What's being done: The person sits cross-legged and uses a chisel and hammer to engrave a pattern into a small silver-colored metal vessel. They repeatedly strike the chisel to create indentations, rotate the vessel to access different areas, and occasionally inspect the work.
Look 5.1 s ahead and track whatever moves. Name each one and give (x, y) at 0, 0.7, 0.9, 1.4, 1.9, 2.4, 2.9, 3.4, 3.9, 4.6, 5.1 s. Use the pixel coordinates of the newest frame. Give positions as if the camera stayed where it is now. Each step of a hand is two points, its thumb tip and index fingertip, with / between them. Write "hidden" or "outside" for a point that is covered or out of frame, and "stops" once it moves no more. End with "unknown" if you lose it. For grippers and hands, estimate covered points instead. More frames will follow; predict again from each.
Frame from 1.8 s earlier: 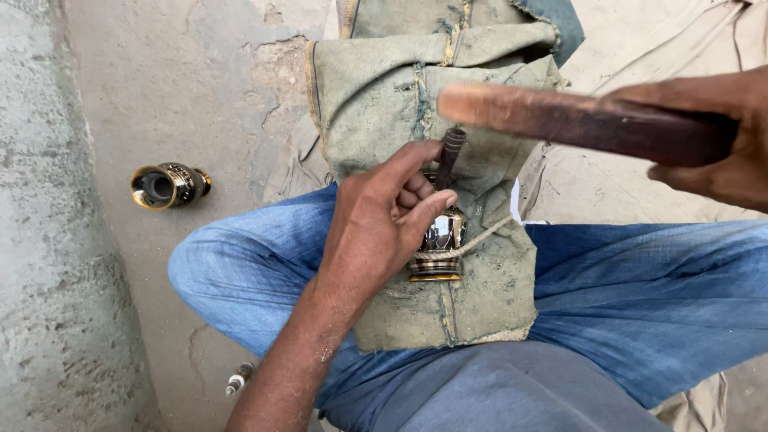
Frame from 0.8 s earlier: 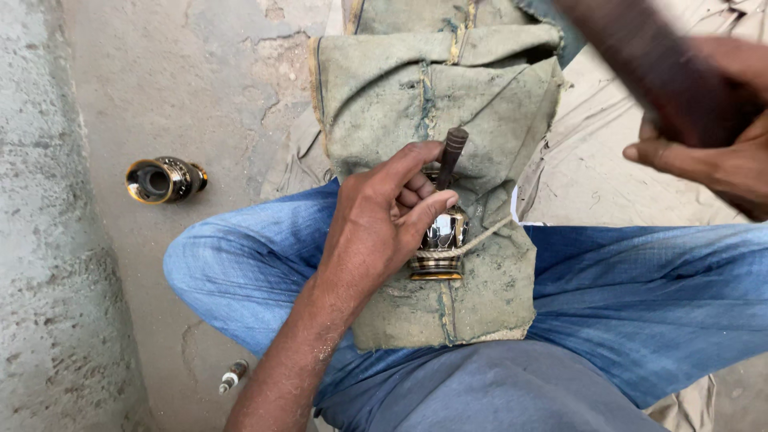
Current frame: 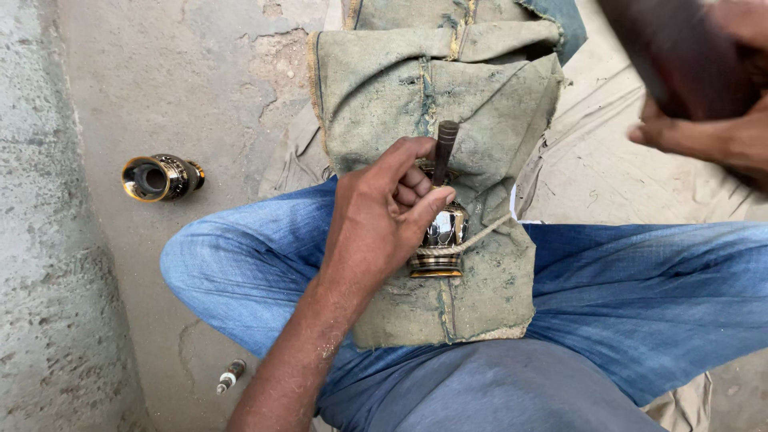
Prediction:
dark metal chisel: (444, 151) (447, 159) (443, 164) (439, 143) (454, 149) (456, 156) (491, 299) (430, 161) (450, 161) (429, 179) (451, 173)
wooden mallet stick: (678, 54) (672, 63) (620, 71) (694, 70) (743, 90) (610, 121) (523, 262) (742, 173) (591, 114) (721, 88) (603, 54)
left hand: (448, 197)/(436, 147) (451, 202)/(440, 151) (450, 202)/(435, 149) (447, 190)/(437, 146) (455, 194)/(448, 144) (453, 194)/(447, 144) (484, 303)/(476, 278) (445, 204)/(434, 162) (454, 201)/(442, 151) (455, 212)/(431, 175) (471, 210)/(443, 166)
right hand: (638, 144)/(621, 66) (637, 151)/(652, 108) (658, 161)/(660, 106) (658, 137)/(675, 102) (657, 122)/(683, 106) (665, 170)/(646, 105) (529, 350)/(495, 282) (655, 235)/(671, 175) (651, 162)/(616, 90) (650, 157)/(667, 125) (668, 135)/(647, 61)

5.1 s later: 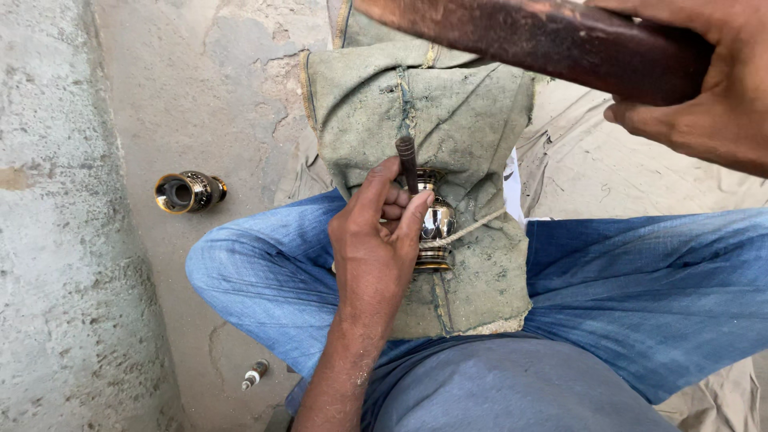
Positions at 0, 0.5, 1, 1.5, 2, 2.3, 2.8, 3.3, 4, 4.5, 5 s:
wooden mallet stick: (540, 42) (628, 46) (536, 108) (529, 94) (546, 112) (557, 65) (543, 90) (536, 79) (524, 104) (602, 54) (522, 77)
left hand: (429, 198)/(400, 159) (432, 202)/(410, 165) (433, 202)/(408, 163) (432, 201)/(407, 164) (430, 205)/(410, 166) (432, 203)/(409, 164) (434, 205)/(414, 166) (429, 202)/(411, 163) (429, 204)/(406, 164) stops
right hand: (615, 113)/(579, 45) (603, 121)/(574, 49) (617, 122)/(575, 64) (622, 127)/(583, 75) (634, 138)/(577, 78) (626, 138)/(597, 65) (624, 137)/(578, 65) (606, 125)/(587, 73) (625, 139)/(575, 73) (591, 125)/(554, 58) (591, 140)/(543, 90)

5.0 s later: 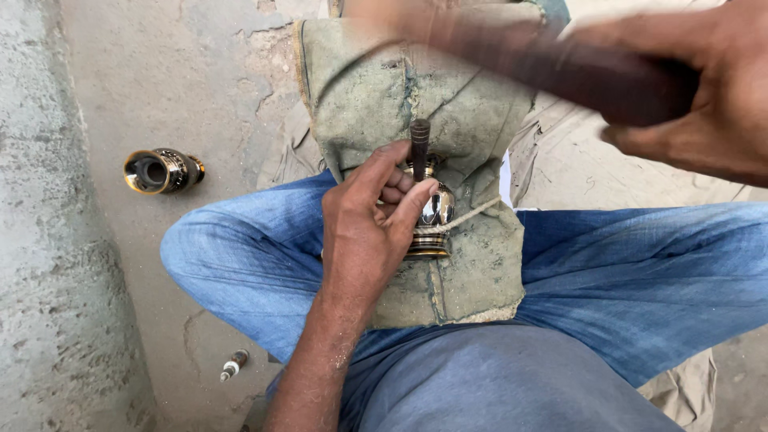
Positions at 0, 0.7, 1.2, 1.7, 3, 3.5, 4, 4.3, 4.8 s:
dark metal chisel: (420, 149) (419, 149) (420, 149) (371, 178) (414, 141) (417, 147) (418, 154) (429, 159) (436, 157)
wooden mallet stick: (534, 58) (527, 61) (635, 45) (584, 65) (554, 99) (561, 61) (565, 68) (708, 101) (666, 66)
left hand: (433, 188)/(411, 146) (433, 188)/(409, 143) (433, 191)/(411, 144) (402, 195)/(378, 164) (428, 176)/(409, 129) (431, 184)/(412, 141) (433, 183)/(411, 141) (435, 198)/(421, 148) (437, 198)/(428, 142)
right hand: (597, 125)/(555, 71) (602, 125)/(558, 61) (579, 102)/(579, 28) (585, 153)/(590, 49) (621, 127)/(578, 66) (618, 131)/(583, 66) (613, 143)/(617, 78) (617, 143)/(644, 85) (629, 161)/(617, 60)

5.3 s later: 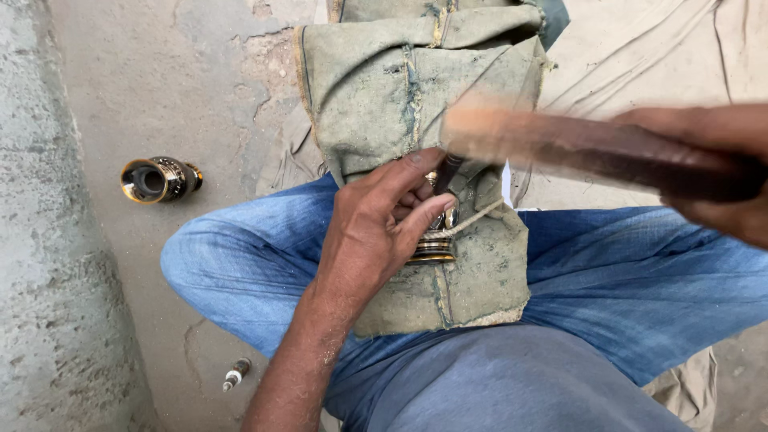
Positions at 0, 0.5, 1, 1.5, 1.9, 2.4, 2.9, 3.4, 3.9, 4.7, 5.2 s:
dark metal chisel: (445, 174) (354, 175) (395, 267) (420, 287) (384, 281) (435, 215) (472, 151) (484, 146) (479, 146) (370, 126) (365, 228)
wooden mallet stick: (600, 149) (600, 138) (497, 197) (500, 214) (508, 217) (497, 219) (605, 153) (606, 124) (645, 88) (643, 135) (528, 316)
left hand: (451, 207)/(442, 152) (382, 196)/(377, 176) (413, 278)/(392, 221) (410, 282)/(425, 254) (406, 269)/(404, 252) (438, 234)/(432, 197) (474, 194)/(466, 144) (478, 187)/(477, 130) (477, 190)/(473, 135) (420, 170)/(387, 114) (365, 242)/(370, 213)
right hand: (628, 183)/(620, 116) (577, 220)/(565, 156) (485, 262)/(484, 185) (477, 267)/(468, 205) (486, 274)/(484, 208) (478, 272)/(475, 214) (571, 232)/(585, 171) (638, 184)/(634, 119) (635, 180)/(631, 133) (615, 215)/(621, 177) (544, 371)/(546, 313)

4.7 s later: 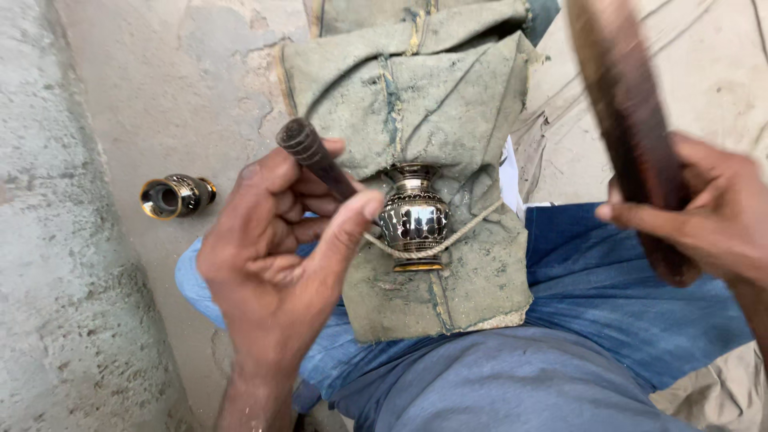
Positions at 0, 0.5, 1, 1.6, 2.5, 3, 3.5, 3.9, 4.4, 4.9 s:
dark metal chisel: (319, 162) (346, 245) (387, 208) hidden hidden hidden hidden hidden hidden hidden
wooden mallet stick: (634, 132) (527, 319) (495, 331) (510, 362) hidden hidden hidden hidden hidden hidden
round engraved metal vase: (415, 218) (415, 218) (417, 230) (382, 264) (238, 198) (241, 207) (229, 184) (161, 120) (181, 138) hidden
black and gold metal vase: (176, 196) (176, 196) (176, 196) (176, 196) (176, 196) (176, 196) (176, 196) (176, 196) (177, 172) (230, 157)
left hand: (371, 199)/(336, 148) (347, 258)/(350, 230) (437, 227)/(399, 234) (390, 294)/(373, 240) (153, 204)/(188, 164) (155, 211)/(200, 167) (134, 173)/(175, 130) (162, 100)/(138, 101) (144, 178)/(108, 151) (152, 218)/(47, 155)
right hand: (607, 216)/(613, 175) (543, 374)/(546, 315) (502, 372)/(500, 304) (519, 406)/(514, 333) (383, 274)/(367, 218) (375, 278)/(354, 220) (378, 282)/(364, 220) (385, 279)/(369, 219) (410, 262)/(392, 205) (420, 242)/(412, 207)

